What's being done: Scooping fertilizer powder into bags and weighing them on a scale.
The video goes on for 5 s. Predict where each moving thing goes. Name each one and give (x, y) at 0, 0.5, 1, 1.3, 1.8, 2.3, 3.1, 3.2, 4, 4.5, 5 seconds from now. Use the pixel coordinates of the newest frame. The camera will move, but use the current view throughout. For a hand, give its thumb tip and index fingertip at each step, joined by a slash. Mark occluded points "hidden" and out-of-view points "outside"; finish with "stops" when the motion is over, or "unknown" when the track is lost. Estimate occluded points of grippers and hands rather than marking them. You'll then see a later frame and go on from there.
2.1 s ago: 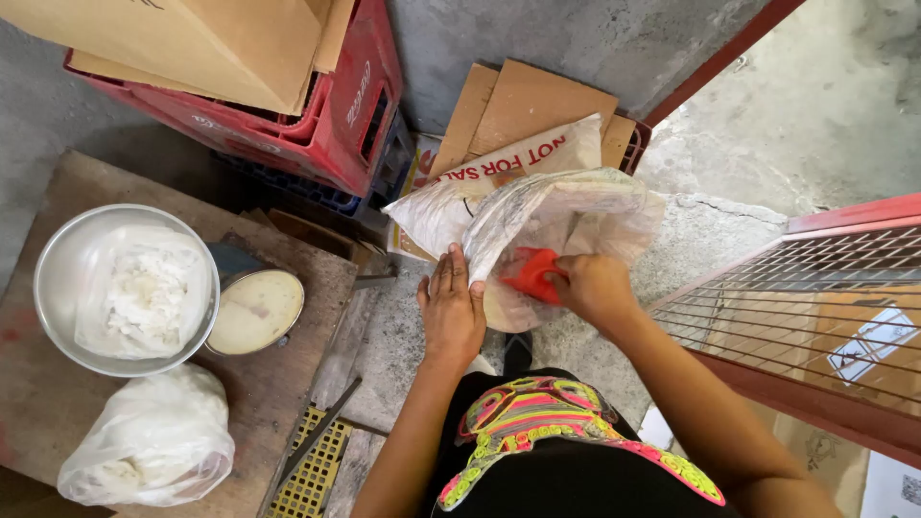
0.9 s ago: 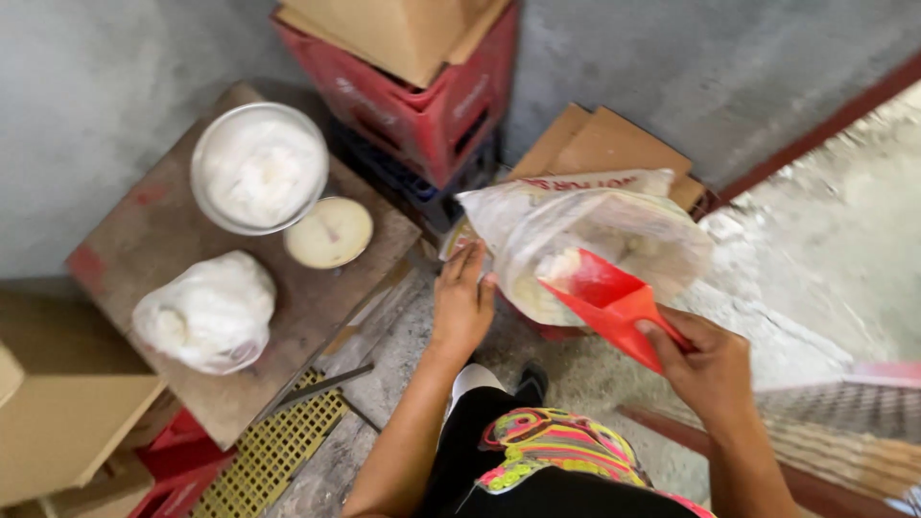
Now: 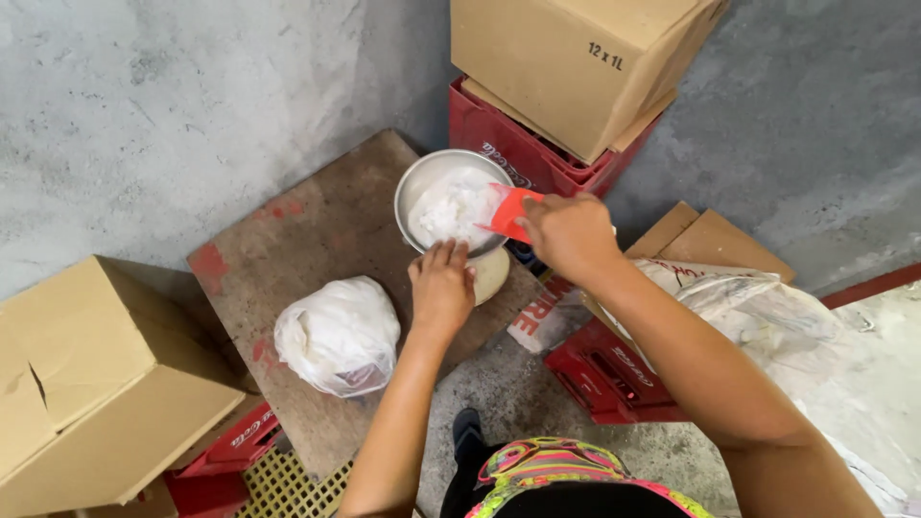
red plastic scoop: (514, 213) (543, 214) (717, 347) (749, 388) (723, 337) (699, 325) (696, 331) (708, 340) (669, 289) (511, 183) (596, 247)
left hand: (470, 271)/(462, 242) (480, 272)/(473, 242) (633, 342)/(632, 315) (643, 357)/(640, 316) (646, 366)/(640, 320) (648, 366)/(640, 322) (656, 367)/(649, 321) (655, 365)/(649, 320) (563, 299)/(550, 258) (454, 254)/(437, 221) (526, 274)/(522, 243)
right hand: (521, 226)/(527, 208) (574, 219)/(583, 204) (768, 371)/(763, 358) (799, 413)/(800, 408) (740, 345)/(745, 344) (718, 334)/(723, 329) (718, 345)/(721, 342) (731, 358)/(736, 346) (721, 309)/(730, 288) (528, 203)/(527, 180) (633, 261)/(639, 250)

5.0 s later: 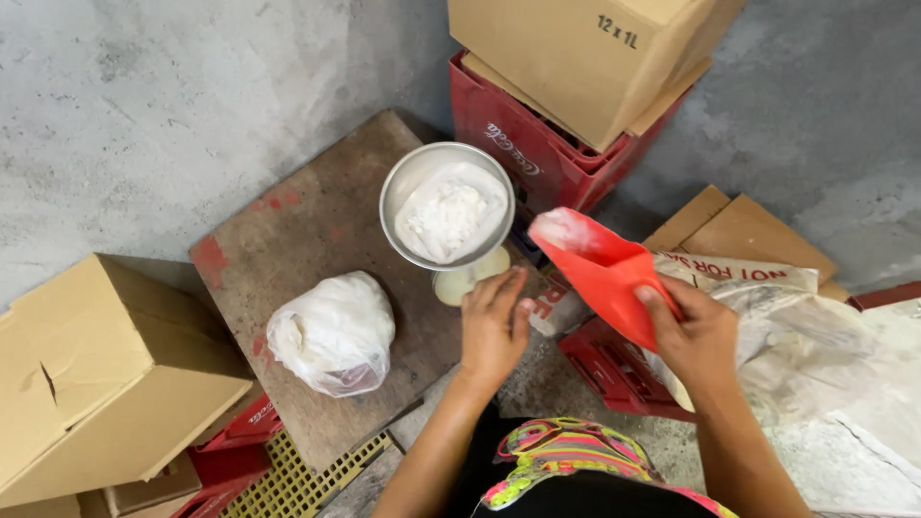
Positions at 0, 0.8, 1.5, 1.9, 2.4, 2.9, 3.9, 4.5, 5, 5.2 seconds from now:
red plastic scoop: (604, 273) (739, 375) (728, 360) (728, 360) (728, 360) hidden hidden hidden hidden hidden
small plastic bag of white powder: (450, 213) (450, 213) (450, 213) (450, 213) (431, 222) (422, 199) (435, 161) (422, 151) (451, 188) (445, 178)
left hand: (527, 303)/(523, 270) (659, 374)/(660, 336) (599, 348)/(596, 313) (425, 279)/(416, 246) (390, 242)/(397, 230) (361, 178)/(358, 174) (468, 207)/(436, 164) (335, 150)/(327, 136) (440, 127)/(445, 102) (397, 178)/(376, 141)
right hand: (645, 292)/(652, 279) (762, 395)/(771, 379) (677, 342)/(691, 306) (532, 300)/(529, 261) (476, 251)/(471, 241) (480, 189)/(481, 182) (451, 125)/(461, 122) (495, 34)/(495, 27) (439, 176)/(426, 141) (459, 133)/(452, 122)

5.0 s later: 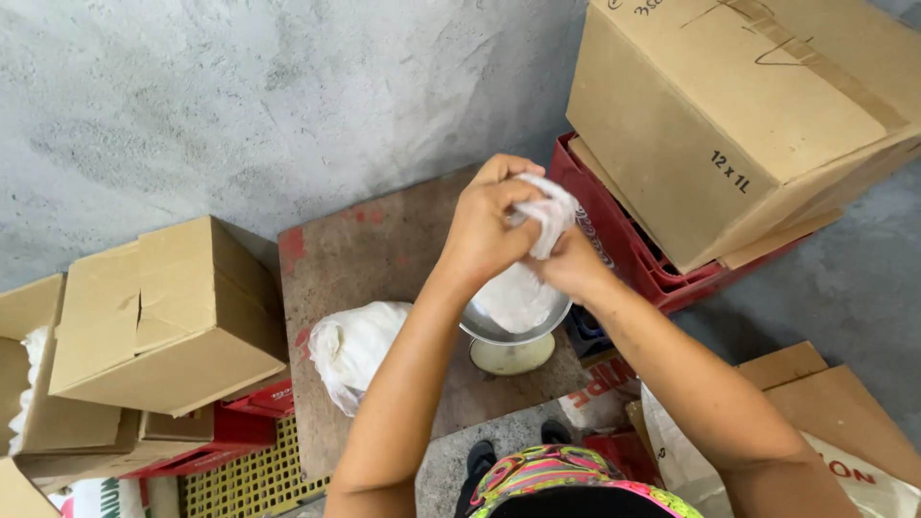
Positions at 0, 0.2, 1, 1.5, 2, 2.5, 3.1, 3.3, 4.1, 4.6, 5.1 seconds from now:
small plastic bag of white powder: (524, 266) (522, 250) (531, 260) (478, 286) (509, 268) (505, 264) (516, 275) (514, 270) (503, 283) (486, 280) (488, 282)
left hand: (531, 220)/(544, 201) (478, 246)/(471, 211) (523, 271)/(534, 255) (478, 265)/(470, 271) (504, 267)/(508, 268) (518, 273)/(526, 264) (507, 258)/(501, 265) (522, 269)/(519, 272) (490, 256)/(490, 251) (490, 275)/(487, 265) (486, 254)/(479, 255)
right hand: (516, 252)/(516, 216) (548, 218)/(546, 206) (561, 251)/(565, 177) (534, 275)/(526, 261) (533, 242)/(525, 252) (532, 248)/(517, 246) (535, 258)/(531, 261) (533, 251)/(516, 256) (526, 252)/(512, 249) (502, 291)/(505, 266) (512, 293)/(515, 280)

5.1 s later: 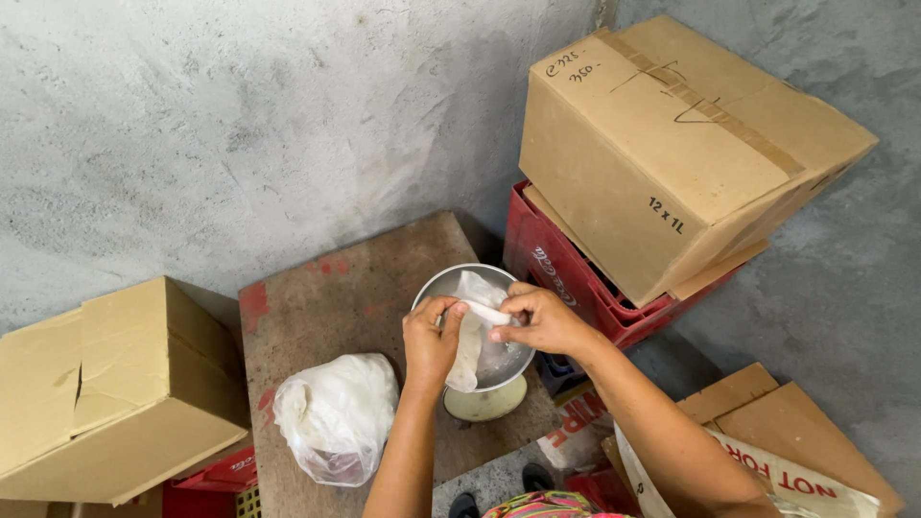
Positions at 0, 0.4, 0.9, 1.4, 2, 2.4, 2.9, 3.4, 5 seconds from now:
small plastic bag of white powder: (469, 331) (471, 335) (509, 313) (479, 328) (480, 320) (477, 336) (478, 328) (481, 333) (382, 385)
left hand: (465, 303)/(458, 304) (476, 320)/(466, 316) (500, 283)/(508, 276) (456, 311)/(460, 303) (450, 310)/(462, 295) (469, 314)/(475, 308) (476, 321)/(473, 320) (486, 326)/(474, 318) (341, 396)/(342, 385)
right hand: (493, 341)/(495, 327) (533, 300)/(532, 314) (474, 380)/(460, 384) (495, 301)/(491, 300) (499, 321)/(504, 300) (483, 329)/(484, 315) (487, 319)/(490, 300) (494, 319)/(495, 310) (415, 380)/(393, 352)

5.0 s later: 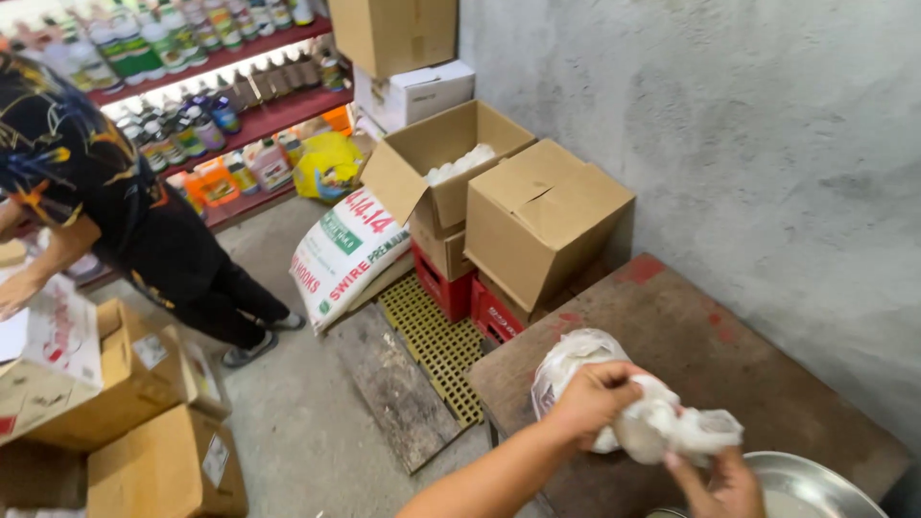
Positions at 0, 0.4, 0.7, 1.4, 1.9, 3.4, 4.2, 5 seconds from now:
small plastic bag of white powder: (662, 423) (539, 400) (449, 343) (399, 242) (421, 193) hidden hidden hidden
left hand: (644, 390)/(654, 387) (517, 366)/(524, 361) (424, 329)/(430, 323) (384, 241)/(389, 237) (407, 186)/(413, 182) (474, 201)/(484, 201) (508, 324)/(522, 329) (608, 391)/(626, 400)
right hand: (676, 455)/(692, 419) (573, 402)/(572, 390) (483, 337)/(479, 335) (420, 233)/(419, 228) (438, 187)/(436, 184) (470, 218)/(472, 218) (494, 354)/(500, 354) (590, 400)/(596, 402)

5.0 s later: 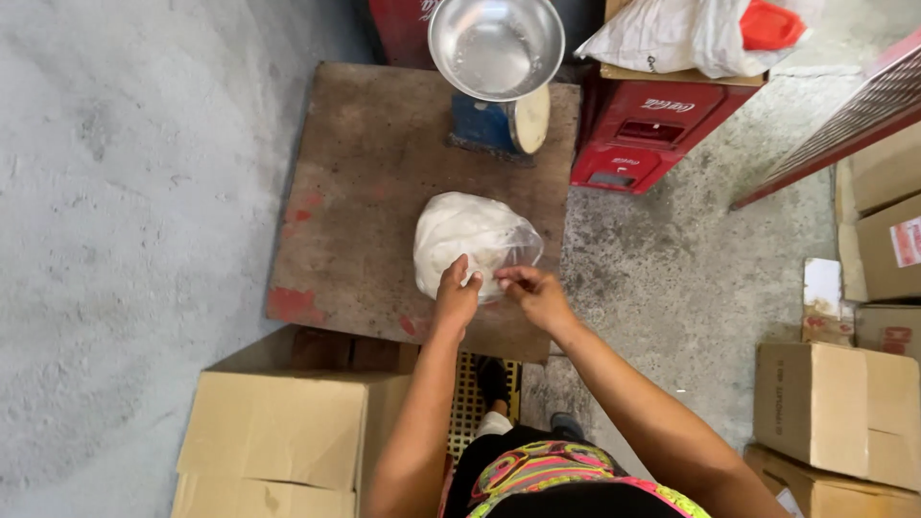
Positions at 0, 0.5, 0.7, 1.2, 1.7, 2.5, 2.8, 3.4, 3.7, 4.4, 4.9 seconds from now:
small empty clear plastic bag: hidden hidden hidden (489, 247) (521, 246) (615, 227) (633, 235) (744, 215) (769, 242) (747, 159) (717, 151)
left hand: (478, 272)/(466, 255) (474, 225)/(483, 217) (485, 242)/(490, 234) (473, 242)/(469, 237) (489, 242)/(486, 244) (585, 213)/(586, 203) (594, 196)/(589, 187) (755, 189)/(753, 180) (734, 209)/(737, 202) (747, 149)/(753, 124) (690, 165)/(681, 152)
right hand: (505, 280)/(500, 274) (515, 245)/(525, 212) (518, 253)/(515, 214) (520, 268)/(515, 238) (547, 248)/(545, 242) (652, 242)/(649, 244) (707, 264)/(705, 266) (744, 239)/(744, 220) (803, 242)/(794, 238) (740, 158)/(747, 131) (756, 120)/(739, 114)

